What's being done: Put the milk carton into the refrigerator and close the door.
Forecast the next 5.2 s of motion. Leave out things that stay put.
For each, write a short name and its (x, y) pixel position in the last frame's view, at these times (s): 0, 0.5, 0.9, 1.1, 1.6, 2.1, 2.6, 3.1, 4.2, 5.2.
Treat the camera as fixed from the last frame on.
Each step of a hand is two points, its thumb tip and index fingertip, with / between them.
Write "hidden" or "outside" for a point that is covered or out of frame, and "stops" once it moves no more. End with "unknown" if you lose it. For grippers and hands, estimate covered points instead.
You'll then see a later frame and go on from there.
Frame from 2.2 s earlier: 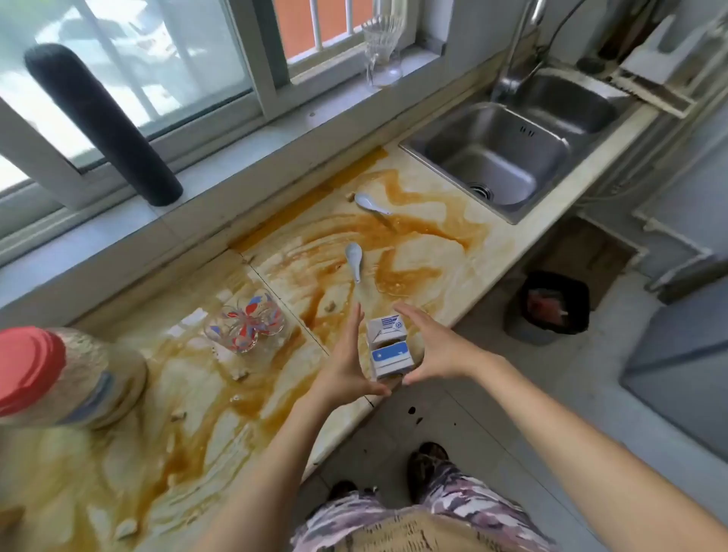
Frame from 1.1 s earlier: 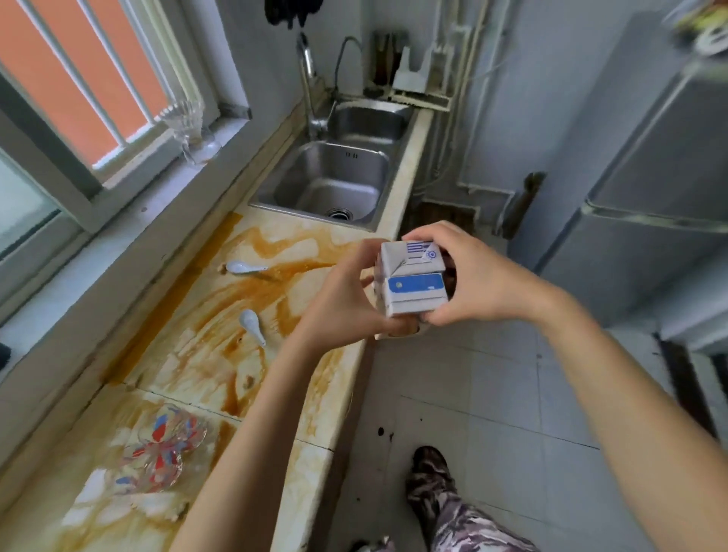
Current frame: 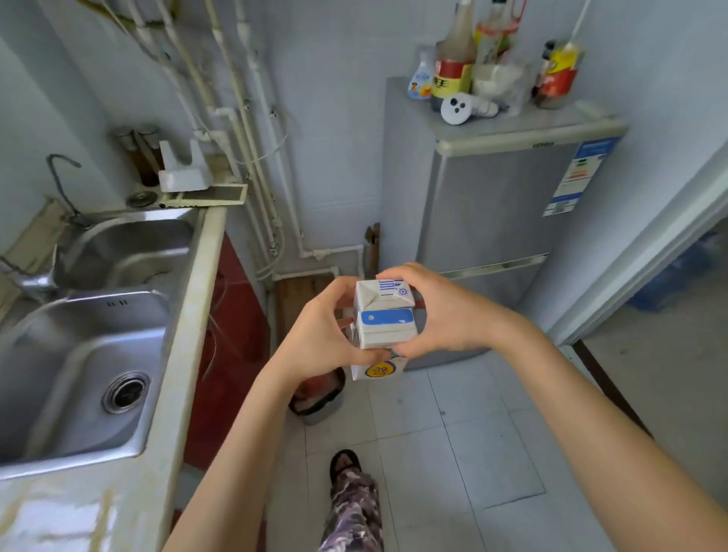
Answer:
white and blue milk carton: (382, 324) (375, 218) (399, 192) (404, 180) (411, 183) (440, 201) (504, 207) (553, 216) (506, 189) (482, 177)
gray upper refrigerator door: (507, 205) (507, 205) (511, 191) (513, 191) (516, 185) (546, 216) (623, 250) (656, 256) (645, 250) (640, 238)
left hand: (387, 357)/(372, 293) (378, 250)/(374, 209) (404, 218)/(393, 185) (412, 207)/(400, 172) (417, 210)/(404, 176) (444, 227)/(434, 193) (502, 240)/(495, 205) (551, 245)/(539, 212) (511, 201)/(491, 179) (494, 176)/(465, 165)
right hand: (395, 352)/(377, 283) (377, 237)/(378, 195) (432, 150)/(434, 139) (438, 150)/(435, 145) (436, 158)/(436, 150) (499, 196)/(504, 188) (580, 240)/(633, 197) (622, 251)/(685, 206) (618, 241)/(664, 209) (613, 239)/(654, 201)

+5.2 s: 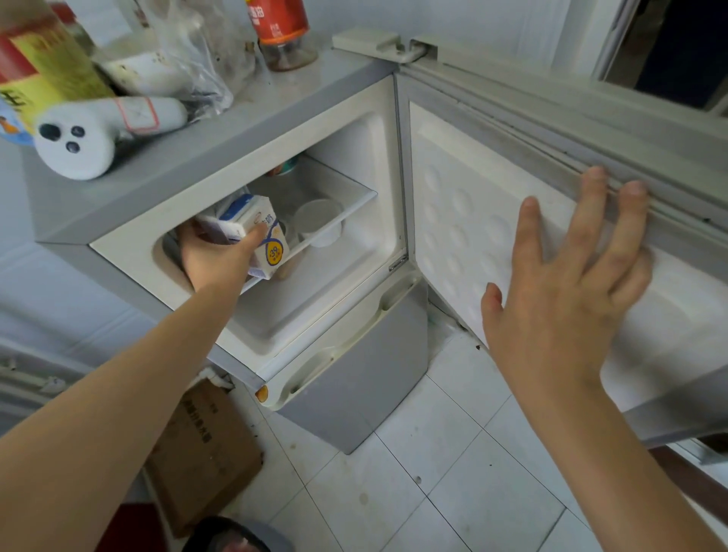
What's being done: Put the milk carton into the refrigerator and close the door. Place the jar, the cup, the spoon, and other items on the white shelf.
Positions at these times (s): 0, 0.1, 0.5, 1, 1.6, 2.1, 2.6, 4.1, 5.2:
white and blue milk carton: (247, 231) (245, 229) (246, 227) (230, 234) (230, 234) hidden hidden hidden hidden
gray upper refrigerator door: (546, 245) (548, 245) (547, 249) (549, 251) (177, 276) (64, 248) (15, 288) hidden hidden
left hand: (267, 220)/(216, 217) (265, 214)/(209, 218) (272, 229)/(220, 234) (293, 253)/(268, 222) (113, 228)/(110, 181) outside outside unknown
right hand: (506, 274)/(549, 187) (508, 276)/(548, 189) (506, 279)/(544, 201) (423, 325)/(469, 220) (172, 288)/(238, 214) (26, 250)/(126, 175) outside unknown

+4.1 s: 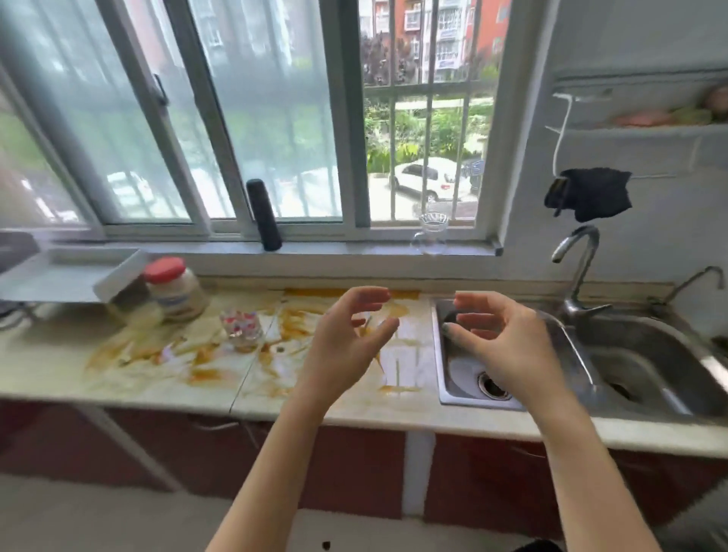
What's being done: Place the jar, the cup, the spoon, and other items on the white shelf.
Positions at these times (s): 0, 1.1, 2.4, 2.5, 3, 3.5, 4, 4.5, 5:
oat jar with red lid: (174, 289) (174, 289) (174, 289) (174, 289) (178, 289) (163, 250) (91, 239) (73, 261) (77, 268)
left hand: (396, 320)/(388, 294) (101, 296)/(97, 280) (128, 271)/(131, 258) (136, 282)/(142, 263) (147, 286)/(153, 259) (112, 249)/(130, 224) (32, 239)/(42, 213) (15, 258)/(22, 235) (15, 262)/(21, 236)
right hand: (444, 330)/(454, 299) (140, 287)/(155, 270) (141, 272)/(169, 258) (145, 277)/(184, 259) (146, 287)/(182, 267) (128, 251)/(147, 225) (52, 234)/(66, 214) (34, 254)/(45, 230) (36, 258)/(47, 232)

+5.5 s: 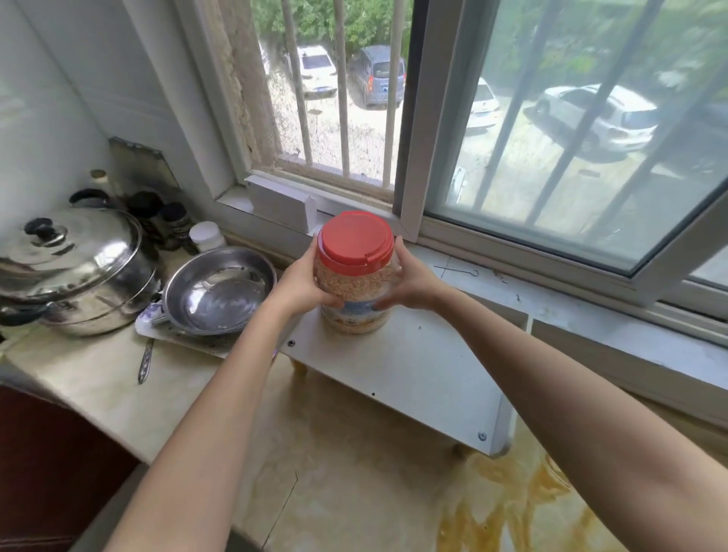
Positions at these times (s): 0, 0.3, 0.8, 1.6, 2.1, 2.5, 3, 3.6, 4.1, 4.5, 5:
small glass with red and blue pattern: outside outside outside outside outside outside outside (705, 422) (517, 331) (433, 314) (410, 327)
small glass with red and blue pattern: outside outside outside outside outside outside outside outside (608, 360) (500, 333) (455, 340)
left hand: (344, 307)/(329, 235) (383, 288)/(361, 236) (556, 336)/(544, 300) outside outside outside outside outside/(719, 387) (553, 354)/(522, 290) (454, 334)/(433, 286) (427, 342)/(408, 304)
right hand: (372, 312)/(394, 235) (423, 311)/(429, 269) (596, 337)/(603, 295) outside outside outside outside outside (585, 369)/(592, 296) (484, 345)/(494, 288) (443, 353)/(453, 304)

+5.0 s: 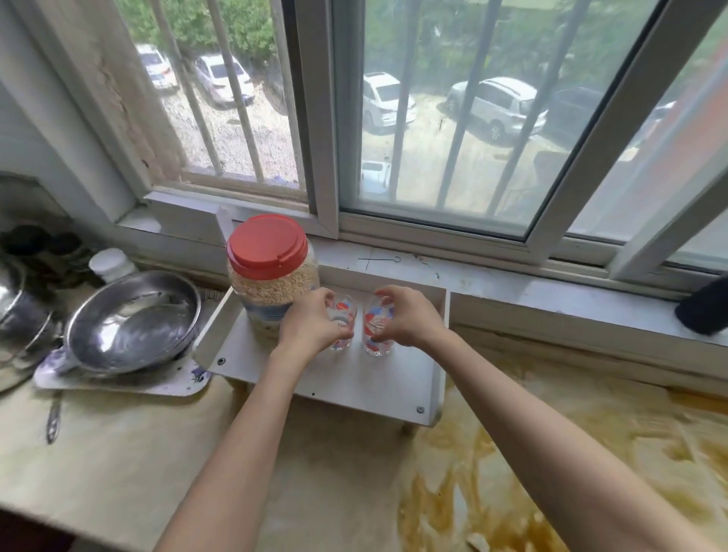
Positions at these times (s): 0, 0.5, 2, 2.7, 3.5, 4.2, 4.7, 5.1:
small glass with red and blue pattern: (339, 321) (341, 310) (337, 300) stops
small glass with red and blue pattern: (379, 324) (372, 315) hidden (368, 308) stops
left hand: (355, 332)/(333, 299) (351, 310)/(324, 276) (429, 311)/(416, 290) (679, 417)/(663, 381) outside outside outside outside
right hand: (370, 339)/(375, 291) (367, 327)/(371, 281) (448, 311)/(449, 288) (702, 412)/(701, 386) outside outside outside outside

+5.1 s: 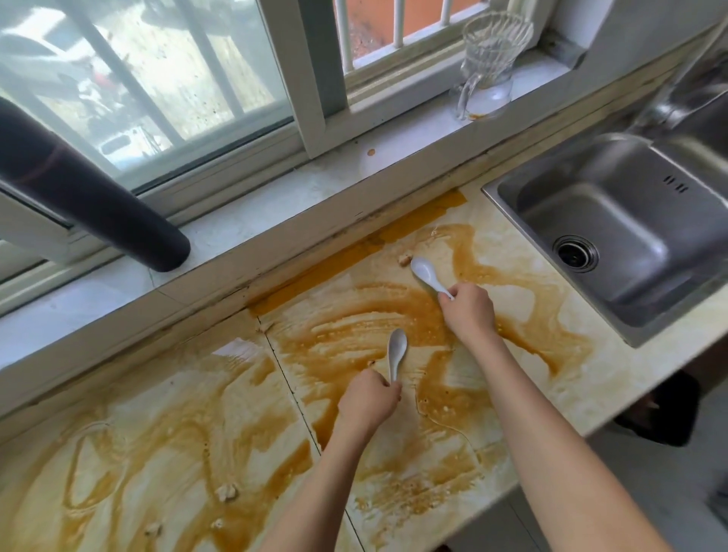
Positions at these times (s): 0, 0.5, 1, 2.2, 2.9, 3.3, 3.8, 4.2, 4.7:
white soup spoon: (396, 352) (348, 322) (162, 334) outside outside outside outside outside outside
white soup spoon: (429, 275) (395, 265) (209, 293) outside outside outside outside stops
left hand: (396, 380)/(392, 404) (353, 347)/(365, 370) (166, 366)/(194, 389) outside outside outside outside outside outside
right hand: (445, 292)/(448, 303) (418, 281)/(416, 302) (247, 309)/(240, 308) outside outside outside outside outside outside

